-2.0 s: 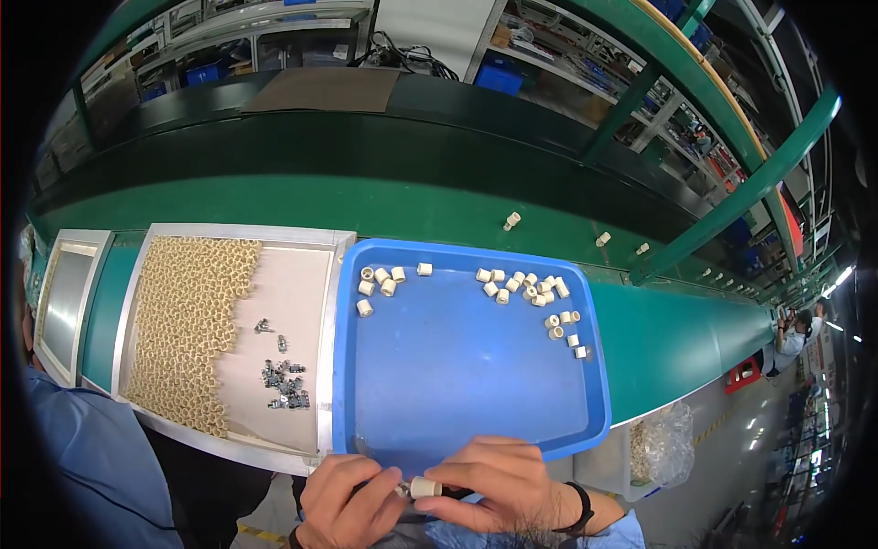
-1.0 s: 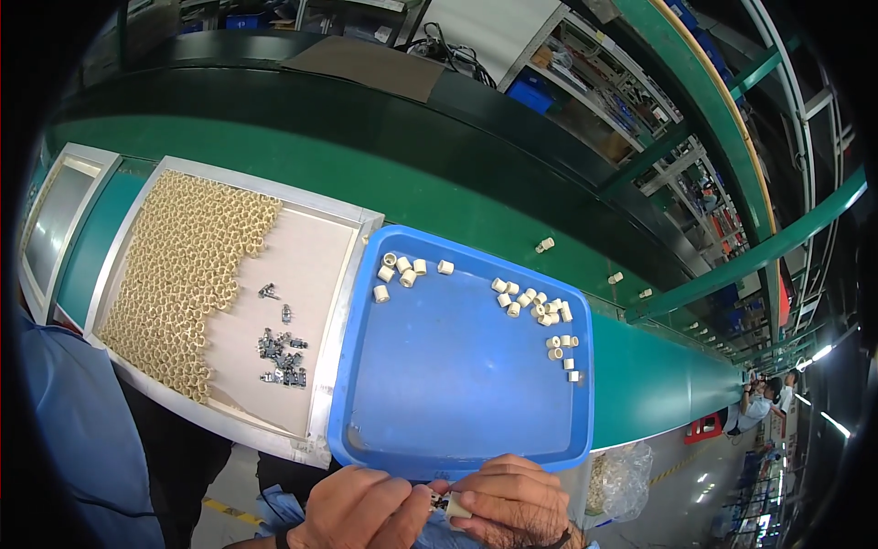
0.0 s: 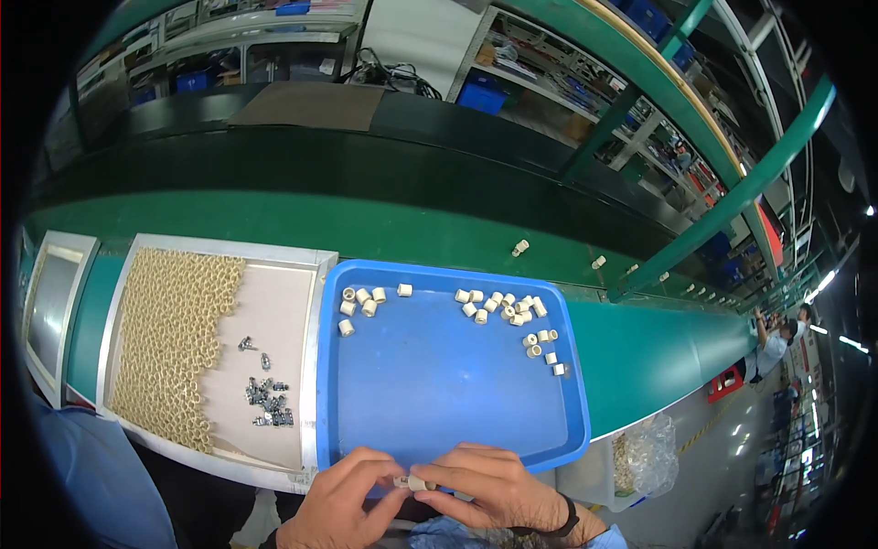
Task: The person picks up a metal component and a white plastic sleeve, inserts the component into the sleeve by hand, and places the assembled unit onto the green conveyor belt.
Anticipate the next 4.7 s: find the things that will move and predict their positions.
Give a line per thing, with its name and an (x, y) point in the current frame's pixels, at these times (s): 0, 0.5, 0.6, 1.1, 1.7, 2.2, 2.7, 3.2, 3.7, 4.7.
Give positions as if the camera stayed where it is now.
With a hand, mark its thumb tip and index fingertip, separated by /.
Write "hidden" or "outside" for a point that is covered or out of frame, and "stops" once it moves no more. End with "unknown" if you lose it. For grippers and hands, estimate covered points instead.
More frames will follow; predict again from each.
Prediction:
white plastic sleeve: (417, 482) (495, 387) (498, 365) (510, 293) (451, 239) (462, 242) (489, 250) stops
metal component on cream base: (401, 482) (449, 382) (457, 364) (489, 291) hidden hidden hidden hidden hidden hidden
white plastic sleeve: (481, 316) (481, 316) (481, 316) (481, 316) (481, 316) (478, 334) (475, 352) (456, 380) (424, 423) (409, 483)
metal component on cream base: hidden hidden hidden hidden hidden hidden (227, 402) (224, 398) (303, 467) (400, 487)
left hand: (414, 488)/(413, 468) (450, 406)/(460, 386) (457, 388)/(464, 369) (471, 324)/(471, 311) (442, 261)/(435, 248) (510, 265)/(502, 245) (276, 454)/(271, 447) (241, 422)/(235, 411) (334, 461)/(309, 448) (397, 477)/(389, 456)
right hand: (421, 498)/(415, 470) (472, 407)/(468, 381) (478, 383)/(474, 359) (489, 318)/(488, 286) (511, 319)/(513, 288) (480, 335)/(477, 317) (479, 363)/(481, 351) (460, 391)/(463, 384) (425, 437)/(415, 417) (427, 495)/(411, 478)

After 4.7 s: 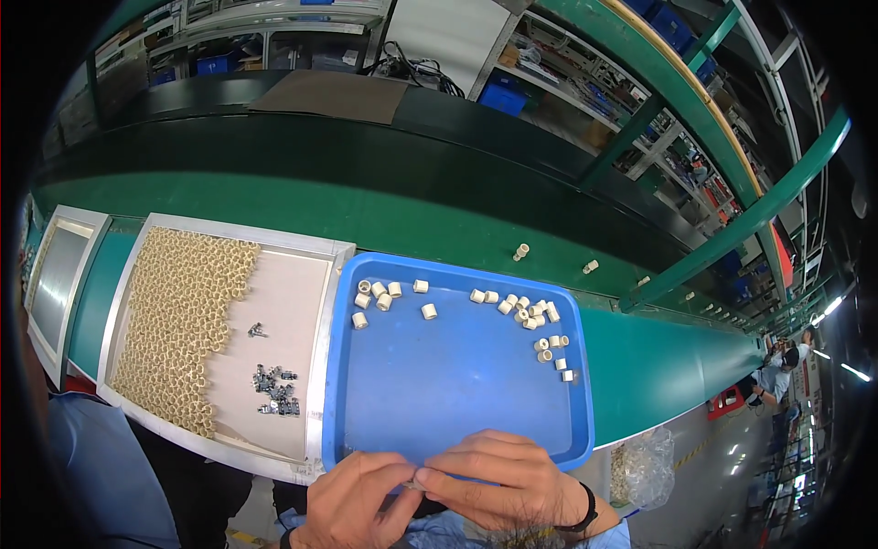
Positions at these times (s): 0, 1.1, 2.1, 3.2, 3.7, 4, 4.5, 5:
white plastic sleeve: (417, 480) (399, 232) (452, 237) stops
cream plastic ring base: hidden hidden (194, 401) (260, 413) (377, 473) (405, 477) (412, 482) (412, 492)
small metal component: hidden hidden hidden (345, 427) (402, 458) (441, 475) (445, 484) (434, 494)
left hand: (404, 474)/(398, 453) (395, 244)/(389, 236) (199, 405)/(195, 395) (261, 430)/(254, 431) (370, 471)/(367, 454) (395, 478)/(406, 459) (388, 469)/(394, 447) (382, 470)/(379, 448)
right hand: (434, 493)/(421, 476) (509, 423)/(513, 386) (305, 372)/(300, 370) (341, 420)/(326, 416) (429, 475)/(422, 454) (448, 495)/(444, 474) (442, 502)/(455, 477) (421, 510)/(444, 487)

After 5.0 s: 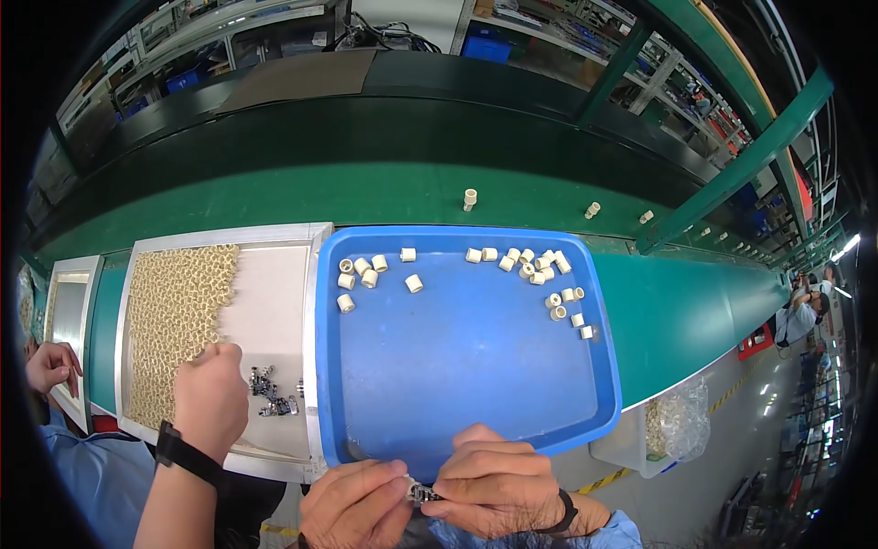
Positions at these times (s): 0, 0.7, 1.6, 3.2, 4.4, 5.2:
cream plastic ring base: (410, 489) (403, 486) (400, 465) hidden (438, 525) (427, 502)
small metal component: (427, 494) (407, 489) (402, 462) (444, 504) hidden hidden
white plastic sleeve: hidden (521, 253) (523, 254) (422, 527) (414, 547) (415, 522)
left hand: (379, 465)/(366, 445) (377, 473)/(361, 455) (404, 469)/(394, 449) (441, 515)/(432, 498) (448, 517)/(436, 495) (439, 510)/(430, 488)
right hand: (415, 512)/(434, 487) (426, 496)/(422, 475) (534, 281)/(526, 264) (461, 506)/(461, 507) (474, 535)/(458, 532) (464, 513)/(447, 510)

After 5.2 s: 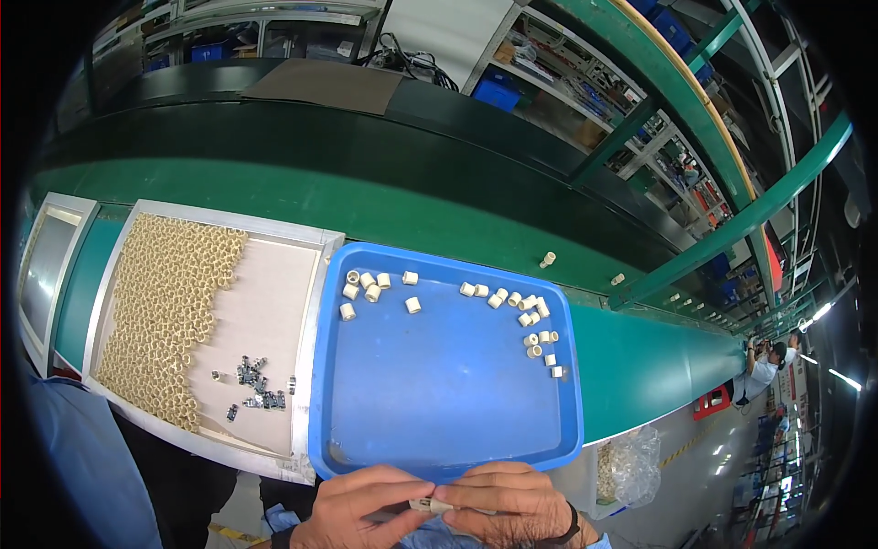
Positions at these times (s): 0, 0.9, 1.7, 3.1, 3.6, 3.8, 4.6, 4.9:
white plastic sleeve: (440, 505) (485, 279) (479, 244) hidden hidden hidden hidden hidden
white plastic sleeve: (534, 350) (534, 350) (530, 366) (483, 412) (480, 412) (479, 414) (482, 414) (489, 417)
left hand: (426, 514)/(423, 491) (476, 293)/(471, 280) (475, 258)/(470, 245) (316, 402)/(266, 369) (338, 421)/(294, 380) (302, 401)/(255, 365) (259, 370)/(234, 354) (265, 376)/(257, 382)
right hand: (456, 515)/(444, 509) (546, 353)/(543, 325) (534, 371)/(533, 364) (482, 418)/(486, 408) (479, 425)/(481, 415) (481, 430)/(481, 419) stops

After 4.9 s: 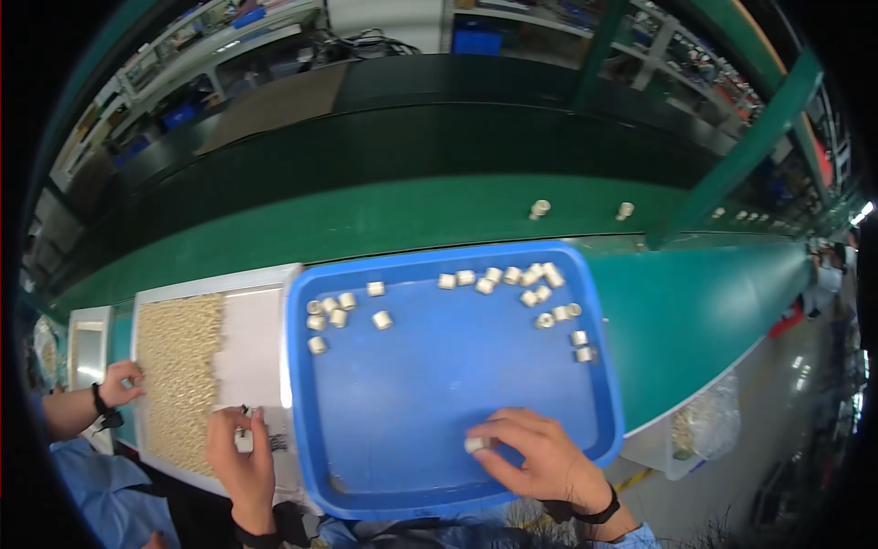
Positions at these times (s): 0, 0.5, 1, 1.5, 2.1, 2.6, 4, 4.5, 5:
white plastic sleeve: (476, 443) (454, 530) (414, 527) (395, 441) (427, 204) (519, 217) stops
metal component on cream base: (250, 412) (434, 519) (415, 523) (391, 430) hidden hidden hidden hidden hidden
white plastic sleeve: (545, 320) (545, 320) (545, 320) (545, 320) hidden hidden outside (386, 539) (404, 428)
metal component on cream base: hidden (231, 428) (231, 428) (231, 428) hidden hidden (362, 530) hidden hidden
left hand: (265, 420)/(257, 428) (433, 521)/(423, 511) (425, 526)/(410, 519) (404, 431)/(385, 417) (420, 231)/(411, 222) (417, 235)/(408, 208) (367, 527)/(350, 515) (396, 532)/(392, 523) (421, 424)/(410, 405)
right hand: (486, 453)/(478, 435) (461, 536)/(453, 514) (437, 535)/(413, 529) (518, 421)/(510, 382) (555, 336)/(545, 326) (539, 366)/(531, 359) (396, 546)/(373, 519) (423, 539)/(390, 522) (440, 474)/(428, 408)

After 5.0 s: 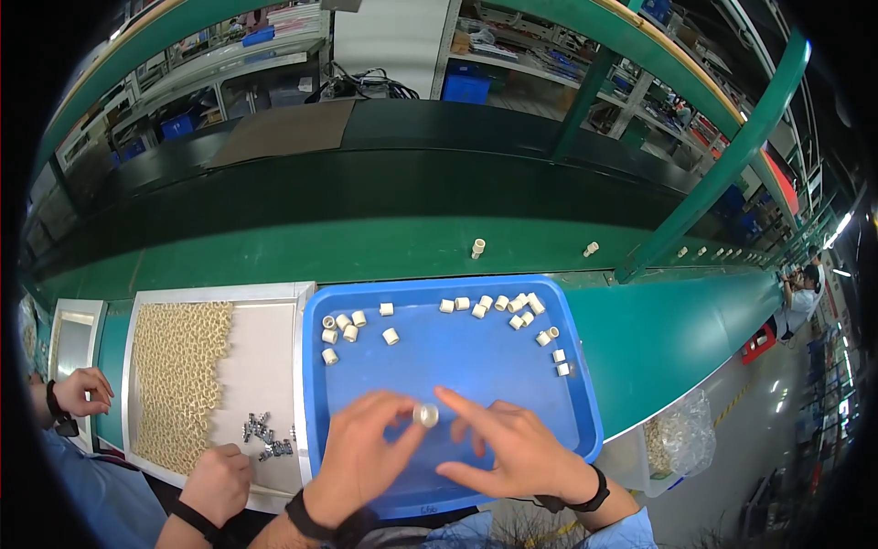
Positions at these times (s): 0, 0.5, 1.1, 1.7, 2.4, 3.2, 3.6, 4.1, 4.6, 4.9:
white plastic sleeve: (425, 414) (408, 232) (421, 245) stops
white plastic sleeve: (501, 303) (501, 303) (490, 335) (477, 373) (364, 496) (413, 508) (412, 450) (371, 242) (377, 248) (390, 243)
metal component on cream base: hidden hidden hidden (233, 462) (325, 510) (411, 510) hidden hidden hidden hidden
white plastic sleeve: hidden hidden hidden (488, 301) (488, 301) (488, 301) (488, 301) (488, 301) (464, 310) (474, 321)
left hand: (428, 423)/(419, 406) (396, 253)/(387, 248) (404, 245)/(396, 233) (235, 470)/(226, 455) (330, 515)/(310, 502) (404, 515)/(403, 497) (407, 463)/(398, 443) (369, 259)/(364, 252) (375, 264)/(368, 254) (356, 304)/(356, 296)
right hand: (448, 465)/(439, 403) (522, 382)/(514, 354) (478, 326)/(481, 315) (482, 383)/(476, 368) (371, 505)/(368, 493) (419, 517)/(417, 497) (420, 471)/(422, 427) (490, 333)/(488, 319) (475, 318)/(472, 310) (479, 328)/(476, 318)

